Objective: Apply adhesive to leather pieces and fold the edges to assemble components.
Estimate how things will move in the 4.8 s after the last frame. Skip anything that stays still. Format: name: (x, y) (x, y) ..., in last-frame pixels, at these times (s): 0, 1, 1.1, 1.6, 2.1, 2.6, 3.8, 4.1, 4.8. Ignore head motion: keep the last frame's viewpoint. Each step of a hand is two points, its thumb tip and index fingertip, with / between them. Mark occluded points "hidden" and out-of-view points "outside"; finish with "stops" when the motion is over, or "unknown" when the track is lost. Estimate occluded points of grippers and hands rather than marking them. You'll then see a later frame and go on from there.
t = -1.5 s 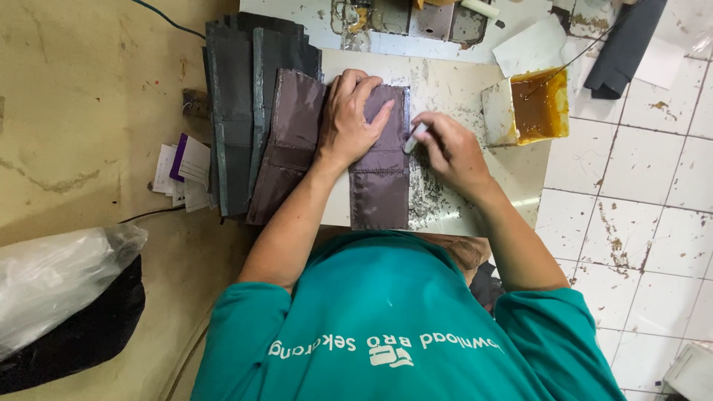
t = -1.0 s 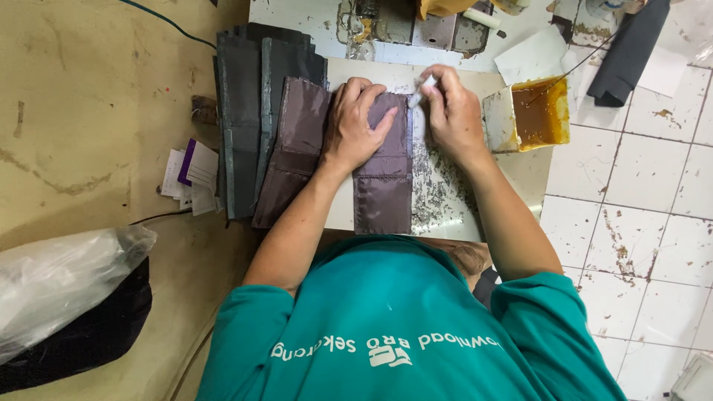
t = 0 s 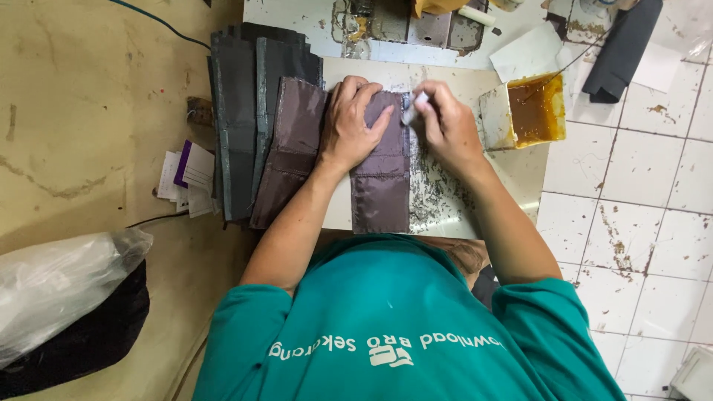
small white glue brush: (414, 107) (417, 105) (411, 134) (419, 108) (415, 116) (411, 114) (473, 150) (557, 110) (565, 118)
brown lined leather wallet panel: (380, 164) (381, 163) (381, 164) (381, 164) (381, 163) (381, 162) (379, 164) (383, 155) (382, 135)
left hand: (391, 108)/(379, 90) (391, 107)/(379, 89) (392, 108)/(379, 90) (388, 108)/(381, 91) (390, 107)/(379, 88) (389, 107)/(380, 88) (381, 101)/(367, 74) (373, 105)/(359, 69) (372, 90)/(348, 50)
right hand: (420, 101)/(412, 99) (422, 103)/(413, 97) (415, 127)/(411, 123) (422, 107)/(416, 98) (422, 109)/(415, 106) (417, 105)/(410, 98) (491, 156)/(483, 147) (563, 114)/(565, 99) (575, 111)/(573, 101)

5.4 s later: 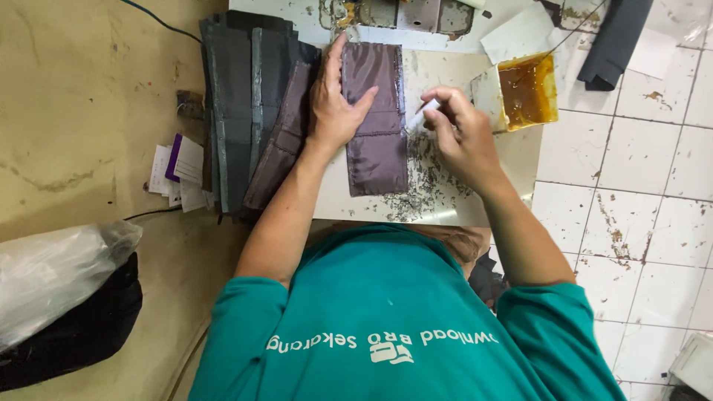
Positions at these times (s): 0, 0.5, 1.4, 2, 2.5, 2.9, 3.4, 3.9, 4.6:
small white glue brush: (422, 114) (411, 123) (410, 139) (410, 186) (408, 175) (407, 138) (409, 140) (406, 154) (412, 165)
right hand: (430, 111)/(421, 104) (417, 117)/(410, 111) (416, 135)/(411, 125) (413, 186)/(409, 177) (409, 175)/(408, 166) (405, 138)/(408, 130) (408, 140)/(409, 130) (405, 154)/(405, 148) (411, 162)/(410, 159)

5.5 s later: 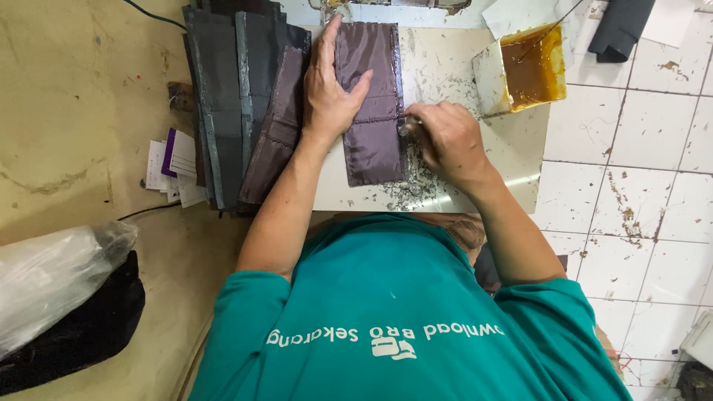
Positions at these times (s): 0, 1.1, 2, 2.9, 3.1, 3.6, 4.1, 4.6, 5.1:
small white glue brush: (408, 127) (411, 186) (458, 177) outside outside (691, 122) (640, 127) (606, 131) (582, 133)
brown lined leather wallet panel: (372, 105) (374, 105) (378, 114) outside outside (711, 136) (627, 31) hidden hidden
left hand: (371, 72)/(333, 18) (371, 69)/(332, 27) (370, 57)/(364, 58) (530, 224)/(531, 172) (506, 184)/(512, 157) (497, 162)/(500, 146) (498, 153)/(503, 137) (503, 154)/(511, 137) (492, 162)/(497, 148)
right hand: (408, 122)/(407, 114) (406, 194)/(407, 177) (474, 174)/(468, 165) outside outside (705, 104)/(708, 112) (568, 37)/(575, 51) (506, 68)/(512, 67) (605, 126)/(594, 136)

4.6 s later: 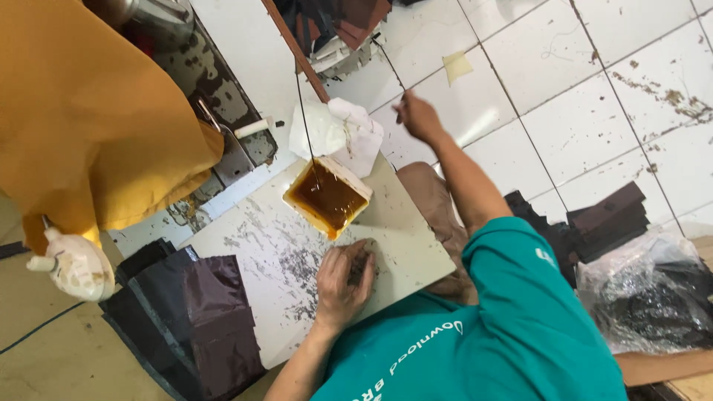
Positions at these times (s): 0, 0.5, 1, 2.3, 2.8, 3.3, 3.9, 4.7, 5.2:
small white glue brush: (487, 140) (484, 136) (471, 260) (432, 210) (406, 236) (399, 251) (410, 214) (402, 275) (349, 270)
brown lined leather wallet panel: hidden hidden hidden (388, 153) (373, 153) (380, 141) (404, 72) stops
left hand: (373, 257)/(369, 241) (373, 266)/(368, 253) (415, 300)/(404, 272) (436, 210)/(434, 195) (415, 245)/(403, 235) (397, 253)/(390, 247) (418, 211)/(409, 201) (407, 291)/(399, 285) (343, 317)/(334, 302)
right hand: (395, 106)/(401, 99) (498, 120)/(500, 130) (483, 266)/(487, 261) (412, 113)/(411, 117) (373, 151)/(375, 149) (385, 142)/(384, 138) (415, 92)/(419, 87) (420, 266)/(404, 248) (362, 277)/(358, 270)

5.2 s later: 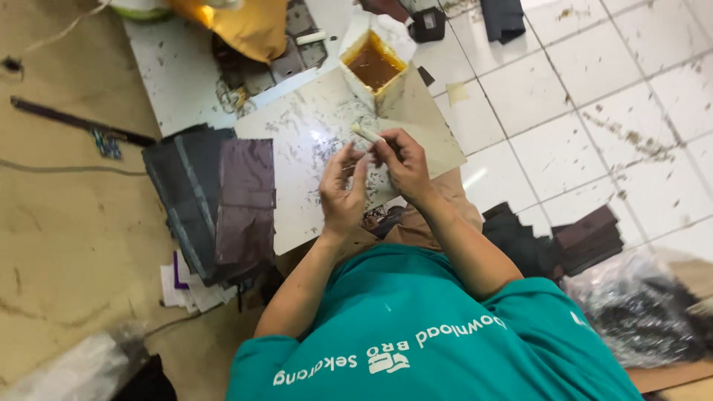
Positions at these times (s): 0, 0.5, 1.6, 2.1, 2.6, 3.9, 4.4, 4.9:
small white glue brush: (369, 135) (375, 123) (375, 124) (381, 127) (381, 133) (411, 39) (373, 44) (377, 50)
brown lined leather wallet panel: (246, 200) (246, 200) (246, 200) (246, 200) (246, 200) (239, 198) (308, 176) (314, 182)
left hand: (361, 162)/(357, 145) (366, 165)/(356, 149) (367, 168)/(359, 151) (331, 192)/(335, 198) (244, 230)/(205, 224) (216, 179)/(188, 167) (277, 126)/(263, 110) (286, 130)/(281, 117)
right hand: (379, 141)/(376, 138) (386, 130)/(382, 128) (384, 132)/(382, 129) (387, 132)/(394, 126) (391, 128)/(393, 126) (402, 49)/(409, 29) (372, 43)/(363, 26) (379, 49)/(369, 31)

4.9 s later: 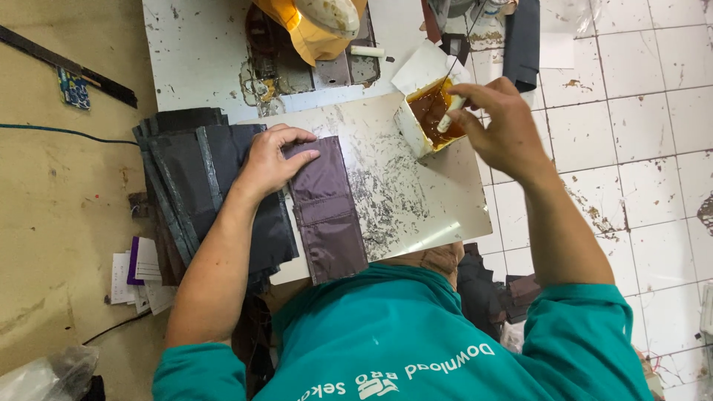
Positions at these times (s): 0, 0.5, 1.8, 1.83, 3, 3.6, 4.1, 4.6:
small white glue brush: (451, 114) (462, 124) (332, 126) (332, 127) (343, 151) (333, 126) (336, 143) (343, 159)
right hand: (453, 113)/(451, 92) (463, 124)/(455, 105) (333, 124)/(327, 111) (333, 124)/(327, 112) (347, 146)/(340, 136) (335, 126)/(329, 113) (342, 140)/(335, 131) (345, 157)/(338, 147)

